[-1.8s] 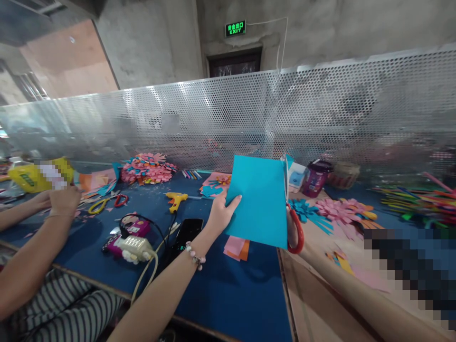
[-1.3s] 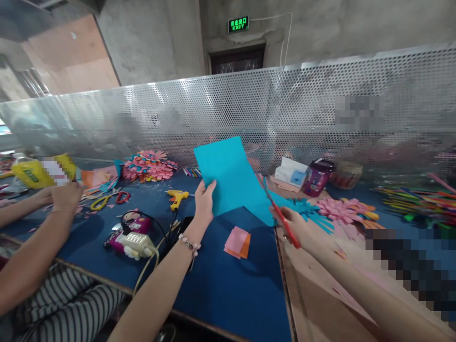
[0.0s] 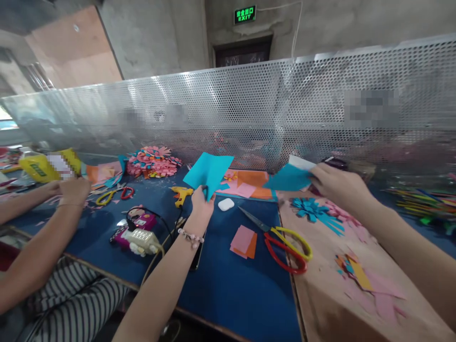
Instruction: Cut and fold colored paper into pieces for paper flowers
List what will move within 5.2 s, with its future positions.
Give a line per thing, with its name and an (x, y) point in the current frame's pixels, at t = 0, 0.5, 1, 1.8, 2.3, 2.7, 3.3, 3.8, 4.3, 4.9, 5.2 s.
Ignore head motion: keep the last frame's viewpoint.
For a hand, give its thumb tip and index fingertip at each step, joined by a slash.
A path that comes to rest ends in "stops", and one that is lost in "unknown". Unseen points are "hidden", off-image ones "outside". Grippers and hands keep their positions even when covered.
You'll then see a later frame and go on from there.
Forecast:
large teal paper sheet: (208, 174) (206, 172) (222, 176) (247, 194) (248, 200) (252, 209) (251, 207) (249, 209) (248, 215) stops
smaller teal paper piece: (291, 178) (249, 170) (255, 181) stops
left hand: (208, 185)/(204, 186) (207, 186)/(203, 187) (215, 188)/(210, 188) (225, 183)/(231, 190) (237, 200)/(235, 188) (238, 207)/(240, 195) (230, 191)/(231, 188) (228, 189)/(229, 186) (236, 208)/(240, 200) stops
right hand: (311, 179)/(312, 176) (257, 183)/(251, 177) (258, 195)/(246, 187) (261, 199)/(262, 193) (263, 202)/(265, 186) (265, 198)/(265, 188) (265, 198)/(263, 195) (263, 199)/(262, 196) (261, 201)/(259, 199) stops

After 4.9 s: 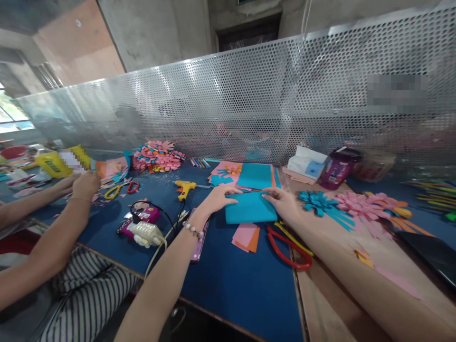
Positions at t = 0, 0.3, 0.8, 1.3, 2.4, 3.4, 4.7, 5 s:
large teal paper sheet: (251, 208) (250, 208) (249, 208) (249, 207) (249, 206) (249, 211) (252, 192) (254, 192)
left hand: (239, 202)/(243, 193) (238, 202)/(243, 193) (237, 201)/(243, 193) (236, 199)/(241, 192) (236, 199)/(242, 190) (235, 200)/(242, 195) (241, 184)/(236, 194) (242, 186)/(234, 192)
right hand: (264, 195)/(263, 192) (263, 195)/(262, 191) (263, 195)/(263, 192) (264, 194)/(263, 191) (264, 195)/(262, 192) (260, 199)/(256, 196) (251, 191)/(253, 180) (252, 192)/(254, 185)

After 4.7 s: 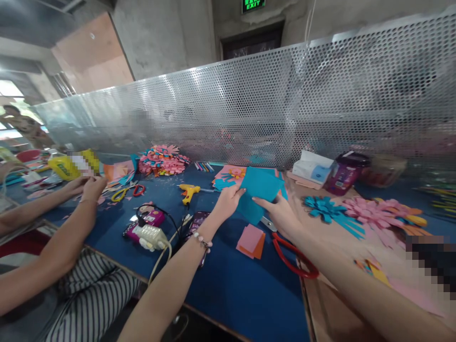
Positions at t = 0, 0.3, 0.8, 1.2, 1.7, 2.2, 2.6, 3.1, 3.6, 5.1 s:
right hand: (256, 196)/(257, 184) (257, 197)/(259, 189) (257, 197)/(259, 191) (258, 197)/(259, 191) (257, 197)/(258, 191) (258, 199)/(259, 198) (261, 200)/(264, 205) (263, 199)/(264, 202) (266, 195)/(263, 200) (268, 202)/(270, 199)

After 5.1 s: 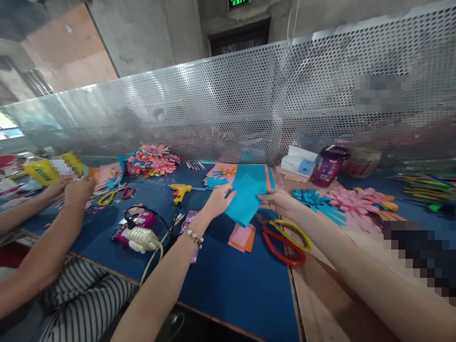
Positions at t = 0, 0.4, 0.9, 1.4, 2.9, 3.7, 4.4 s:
left hand: (235, 192)/(236, 193) (238, 196)/(236, 198) (238, 199)/(230, 202) (238, 199)/(230, 201) (232, 188)/(227, 192) stops
right hand: (257, 197)/(259, 193) (256, 201)/(253, 197) (258, 205)/(256, 204) (262, 200)/(259, 206) (248, 201)/(244, 205) (246, 204)/(244, 206) (246, 205)/(248, 210)

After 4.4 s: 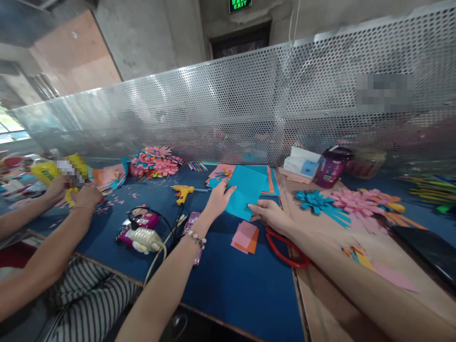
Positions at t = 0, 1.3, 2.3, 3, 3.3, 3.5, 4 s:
large teal paper sheet: (244, 193) (243, 191) (241, 187) (238, 186) stops
left hand: (236, 187)/(231, 191) (233, 185)/(228, 191) (230, 180)/(227, 191) (223, 177)/(226, 187) (224, 177)/(223, 188) stops
right hand: (250, 206)/(251, 211) (247, 209)/(243, 211) (249, 203)/(253, 208) (249, 204)/(251, 210) (253, 200)/(254, 208) (254, 197)/(252, 200) (247, 208)/(252, 186)

